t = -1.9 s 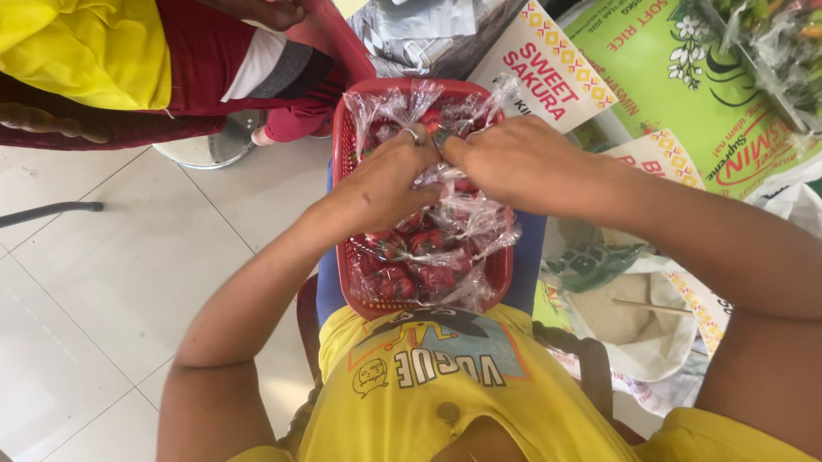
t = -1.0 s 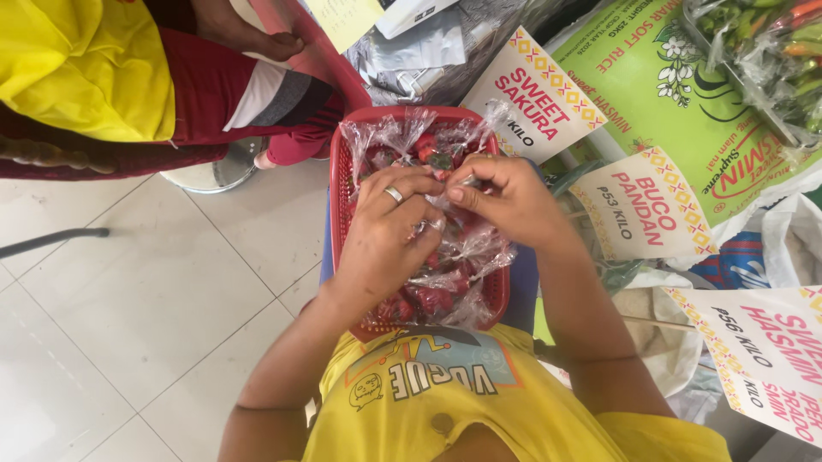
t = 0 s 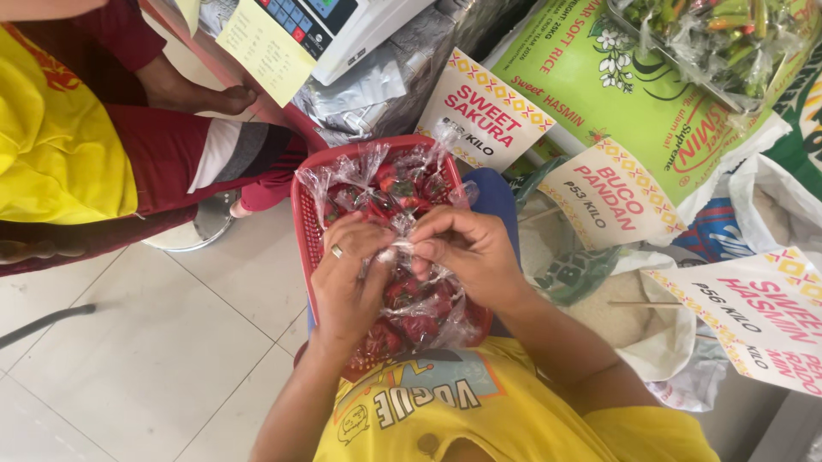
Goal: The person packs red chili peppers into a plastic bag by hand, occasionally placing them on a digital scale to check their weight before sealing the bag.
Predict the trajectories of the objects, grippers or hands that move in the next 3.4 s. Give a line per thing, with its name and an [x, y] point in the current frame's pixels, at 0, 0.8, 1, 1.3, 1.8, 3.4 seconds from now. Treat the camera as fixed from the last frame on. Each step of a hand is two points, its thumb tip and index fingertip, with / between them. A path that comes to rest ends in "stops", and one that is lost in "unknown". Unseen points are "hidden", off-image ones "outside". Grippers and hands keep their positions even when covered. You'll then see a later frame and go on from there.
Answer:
knotted clear bag of red chilies: [402, 267] [394, 258] [395, 267] [390, 276] [377, 272] [337, 242]
left hand: [391, 250]/[386, 238] [382, 244]/[379, 236] [393, 256]/[386, 249] [384, 275]/[386, 266] [364, 253]/[361, 256] [366, 85]/[383, 87]
right hand: [422, 249]/[417, 242] [387, 249]/[391, 239] [401, 249]/[404, 238] [384, 264]/[386, 255] [379, 259]/[377, 250] outside

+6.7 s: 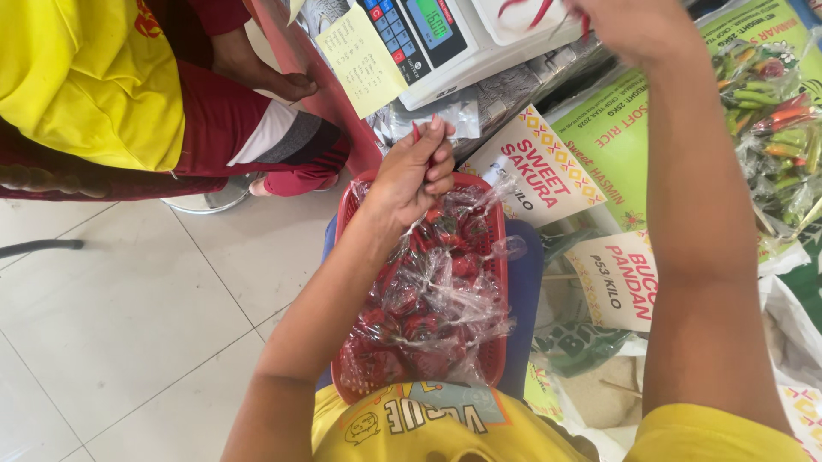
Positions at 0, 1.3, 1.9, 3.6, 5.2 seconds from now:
bunch of red chili peppers: hidden [421, 248] [421, 247] [390, 220] [400, 219]
left hand: [436, 120]/[449, 134] [413, 213]/[433, 220] [404, 224]/[424, 226] [410, 213]/[404, 225] [404, 180]/[417, 191]

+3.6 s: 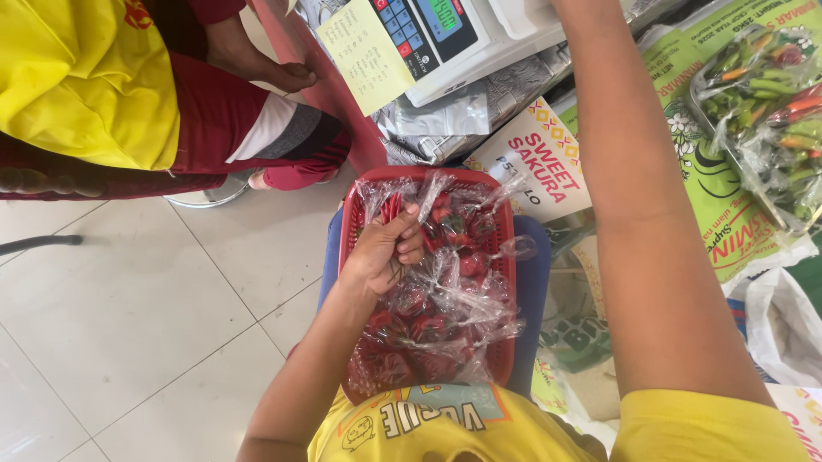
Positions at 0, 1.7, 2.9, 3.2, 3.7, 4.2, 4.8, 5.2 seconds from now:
bunch of red chili peppers: [392, 216] [402, 214] [419, 287] [417, 291] [410, 273] [445, 271] [522, 247] [506, 219]
left hand: [412, 208]/[406, 221] [405, 174]/[418, 185] [405, 251]/[437, 270] [403, 251]/[440, 273] [426, 270]/[431, 276] [459, 273]/[455, 265] [506, 195]/[478, 186] [475, 126]/[482, 108]

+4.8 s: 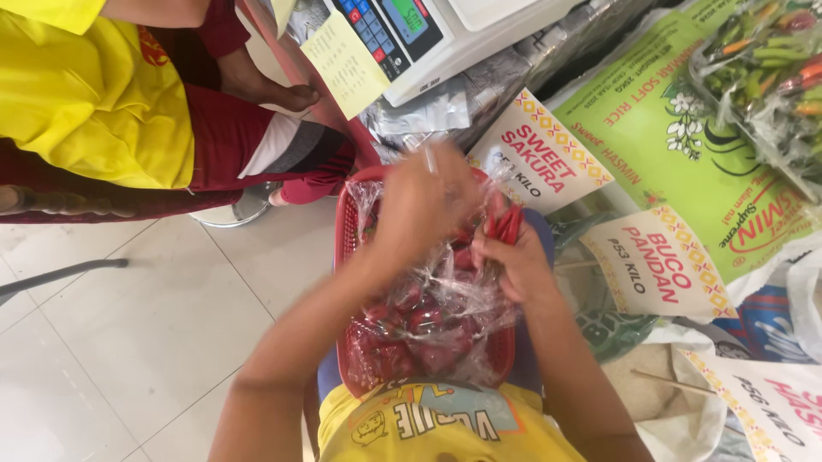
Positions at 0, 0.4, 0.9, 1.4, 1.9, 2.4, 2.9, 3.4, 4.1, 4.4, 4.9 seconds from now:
bunch of red chili peppers: [501, 231] [485, 206] [461, 142] [456, 134] [452, 126] [517, 170] [495, 250] [500, 261] [459, 294] [467, 286] [468, 289]
small clear plastic bag: hidden [445, 112] [495, 88] [513, 70] outside [395, 201] [429, 264] [434, 272] [418, 272] [401, 236] [386, 260]
left hand: [468, 175]/[442, 169] [449, 118]/[454, 100] [473, 106]/[470, 85] [504, 104]/[495, 65] outside [416, 216]/[424, 210] [446, 287]/[450, 263] [418, 267]/[419, 261] [397, 269]/[399, 268] [415, 290]/[415, 286] [418, 305]/[409, 297]
right hand: [478, 245]/[487, 232] [463, 216]/[472, 204] [473, 141]/[468, 131] [460, 132]/[455, 102] [446, 138]/[447, 89] [489, 186]/[492, 169] [460, 263]/[480, 250] [457, 274]/[480, 259] [433, 288]/[446, 284] stops

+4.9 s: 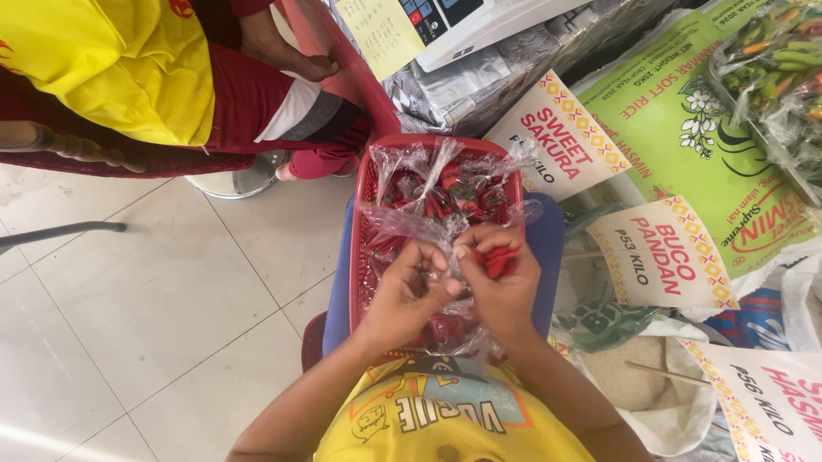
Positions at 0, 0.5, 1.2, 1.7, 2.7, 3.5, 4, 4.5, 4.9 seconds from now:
bunch of red chili peppers: [496, 262] [497, 264] [493, 238] [483, 250] [449, 258] [446, 248] [438, 239] [425, 240] [417, 234]
small clear plastic bag: [414, 227] [404, 219] [415, 222] [399, 224] [397, 230] [392, 223] [396, 210] [386, 207] [385, 202]
left hand: [443, 275]/[434, 267] [440, 251]/[430, 250] [418, 241]/[413, 229] [439, 244]/[434, 237] [437, 246]/[434, 244] [430, 248]/[425, 240] [418, 228]/[419, 210] [386, 211]/[434, 197] [373, 208]/[413, 199]
right hand: [458, 255]/[479, 252] [458, 256]/[475, 251] [463, 242]/[477, 234] [462, 256]/[476, 237] [436, 280]/[450, 247] [436, 266]/[443, 226] [432, 255]/[439, 219] [424, 261]/[423, 237] [425, 249]/[419, 216]

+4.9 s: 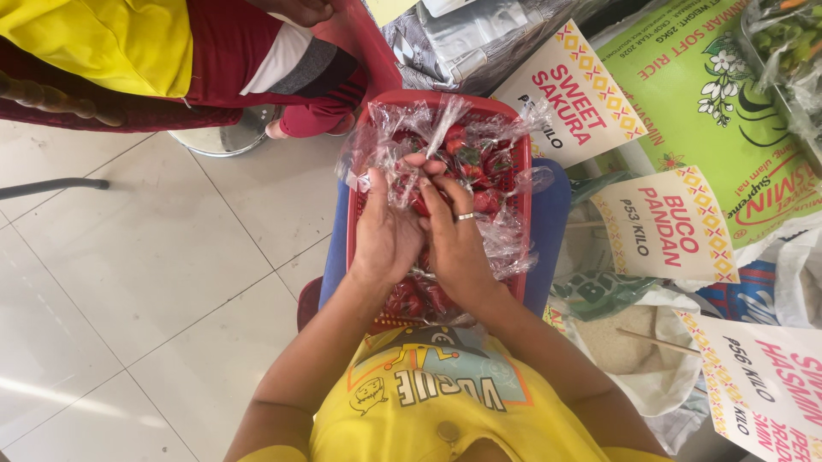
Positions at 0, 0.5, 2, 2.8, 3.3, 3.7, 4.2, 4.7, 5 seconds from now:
bunch of red chili peppers: [419, 203] [424, 210] [402, 216] [423, 217] [441, 206] [444, 204] [439, 187] [434, 197] [426, 191]
small clear plastic bag: [385, 167] [390, 171] [390, 173] [398, 168] [403, 150] [409, 148] [410, 156] [415, 173] [410, 182]
left hand: [373, 173]/[416, 164] [395, 181]/[421, 175] [392, 175]/[414, 190] [405, 178]/[435, 188] [436, 208]/[409, 181] [425, 205]/[421, 182] [431, 220]/[433, 212] [439, 213]/[427, 216] [438, 219]/[421, 218]
right hand: [426, 219]/[422, 183] [421, 224]/[431, 205] [476, 227]/[478, 214] [424, 251]/[437, 194] [452, 206]/[448, 190] [458, 210]/[446, 197] [460, 199]/[450, 188] [457, 220]/[448, 207] [453, 214]/[451, 211]

